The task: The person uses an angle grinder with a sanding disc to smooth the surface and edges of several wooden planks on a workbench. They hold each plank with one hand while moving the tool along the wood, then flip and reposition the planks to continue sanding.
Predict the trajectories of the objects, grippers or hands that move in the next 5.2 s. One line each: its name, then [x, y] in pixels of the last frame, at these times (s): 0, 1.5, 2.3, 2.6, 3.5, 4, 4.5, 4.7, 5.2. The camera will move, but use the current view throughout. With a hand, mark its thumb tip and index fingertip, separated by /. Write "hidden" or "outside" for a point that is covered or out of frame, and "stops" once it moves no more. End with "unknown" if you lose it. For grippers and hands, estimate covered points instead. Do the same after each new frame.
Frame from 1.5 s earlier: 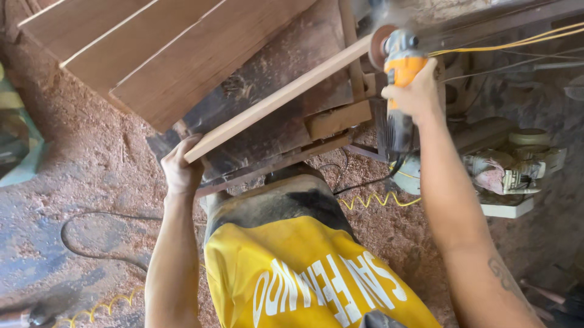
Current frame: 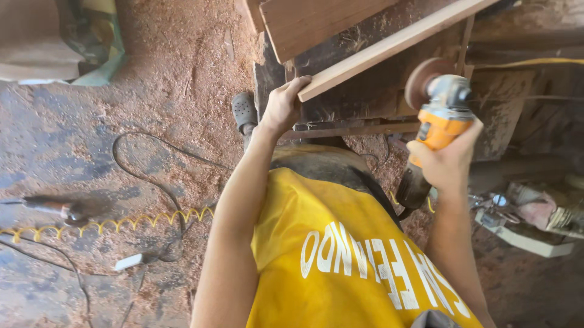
orange angle grinder: [438, 128] [523, 54] [445, 72] [384, 98] [501, 62] [583, 50] [385, 120] [362, 134] [377, 132]
light wooden plank: [401, 41] [419, 36] [423, 29] [426, 23] [417, 37] [432, 38] [420, 32] [415, 33] [412, 29]
right hand: [414, 141]/[458, 114] [497, 67]/[552, 33] [426, 91]/[469, 47] [372, 118]/[402, 70] [481, 78]/[531, 37] [552, 62]/outside [379, 142]/[399, 84] [361, 155]/[372, 99] [376, 154]/[389, 99]

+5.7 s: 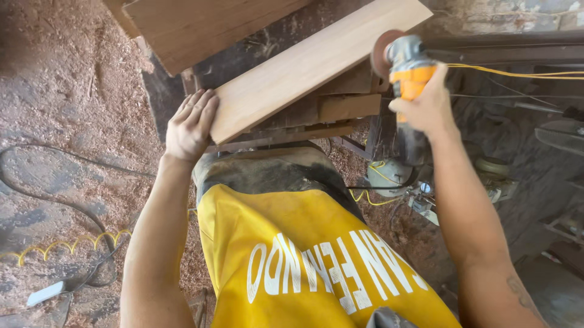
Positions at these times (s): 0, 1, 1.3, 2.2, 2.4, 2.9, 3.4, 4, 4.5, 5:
orange angle grinder: [411, 87] [362, 107] [277, 120] [327, 75] [382, 52] [467, 15] [431, 116] [394, 159] [335, 137] [237, 131]
light wooden plank: [315, 66] [306, 33] [305, 25] [310, 32] [319, 34] [327, 40] [285, 87] [312, 79] [306, 45] [311, 26]
left hand: [208, 113]/[215, 96] [204, 96]/[197, 86] [208, 92]/[199, 81] [214, 96]/[204, 89] [216, 95]/[209, 91] [223, 105]/[219, 99] [176, 155]/[165, 138] [192, 142]/[198, 125] [210, 97]/[201, 88] [205, 93]/[194, 83]
right hand: [396, 102]/[432, 64] [344, 129]/[386, 91] [271, 138]/[288, 84] [318, 97]/[348, 42] [366, 68]/[406, 21] [450, 21]/outside [421, 115]/[454, 101] [379, 160]/[411, 146] [315, 156]/[355, 112] [238, 155]/[241, 94]

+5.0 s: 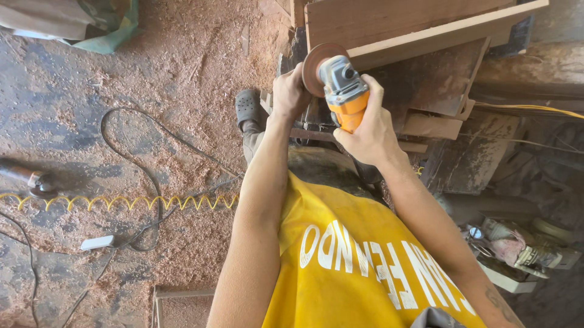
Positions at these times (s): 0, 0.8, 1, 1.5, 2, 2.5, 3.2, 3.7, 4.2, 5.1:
orange angle grinder: [349, 105] [487, 89] [527, 79] [545, 94] [398, 130] [377, 142] [533, 111] [515, 128] [439, 160] [409, 192]
light wooden plank: [424, 41] [436, 47] [440, 48] [444, 55] [424, 61] [419, 63] [433, 72] [454, 54] [514, 28] outside
left hand: [314, 78]/[310, 67] [315, 81]/[318, 80] [316, 80]/[318, 82] [309, 88]/[317, 78] [314, 96]/[320, 80] [312, 97]/[316, 79] [309, 91]/[317, 79] [322, 121]/[327, 109] [369, 79]/[369, 69] outside
right hand: [339, 126]/[366, 75] [466, 99]/[516, 69] [506, 85]/[557, 64] [521, 99]/[572, 81] [392, 151]/[413, 95] [376, 161]/[389, 108] [513, 121]/[563, 99] [502, 124]/[536, 123] [443, 151]/[446, 148] [414, 187]/[421, 180]

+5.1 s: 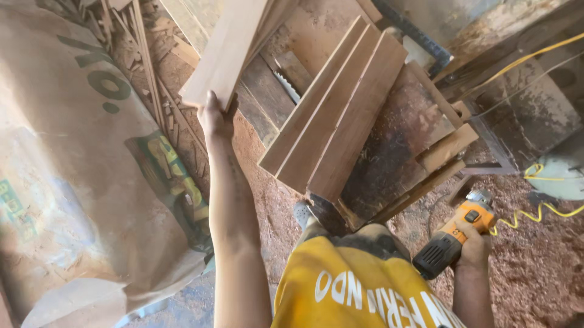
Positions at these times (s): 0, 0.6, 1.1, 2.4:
orange angle grinder: [461, 228] [454, 228] [470, 222] [492, 199]
light wooden plank: [230, 38] [225, 64] [225, 64] hidden
brown wooden plank: [359, 117] [359, 117] [355, 118] [360, 173]
left hand: [206, 93]/[210, 92] [329, 153]/[309, 136] [320, 160]/[315, 150] [316, 219]/[317, 200]
right hand: [460, 222]/[464, 209] [452, 225]/[452, 211] [467, 223]/[464, 204] [495, 209]/[481, 187]

